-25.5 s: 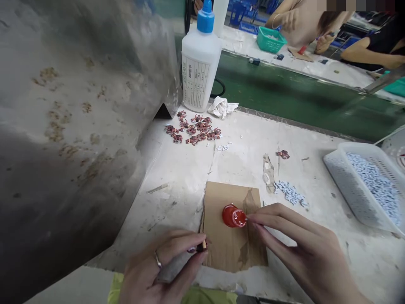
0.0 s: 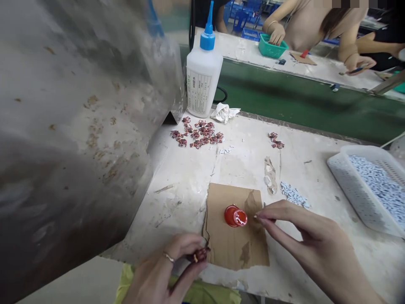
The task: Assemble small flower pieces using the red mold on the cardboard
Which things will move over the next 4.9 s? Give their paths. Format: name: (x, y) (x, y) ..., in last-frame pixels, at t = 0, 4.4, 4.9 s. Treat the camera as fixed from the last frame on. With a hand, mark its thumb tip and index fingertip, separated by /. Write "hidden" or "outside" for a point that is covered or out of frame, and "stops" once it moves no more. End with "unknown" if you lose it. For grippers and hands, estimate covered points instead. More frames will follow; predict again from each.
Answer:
dark red flower piece: (201, 254) (276, 151) (276, 151)
tiny white-blue piece: hidden (269, 190) (256, 213)
right hand: (265, 219)/(261, 223) (278, 200)/(271, 197) (266, 216)/(260, 216)

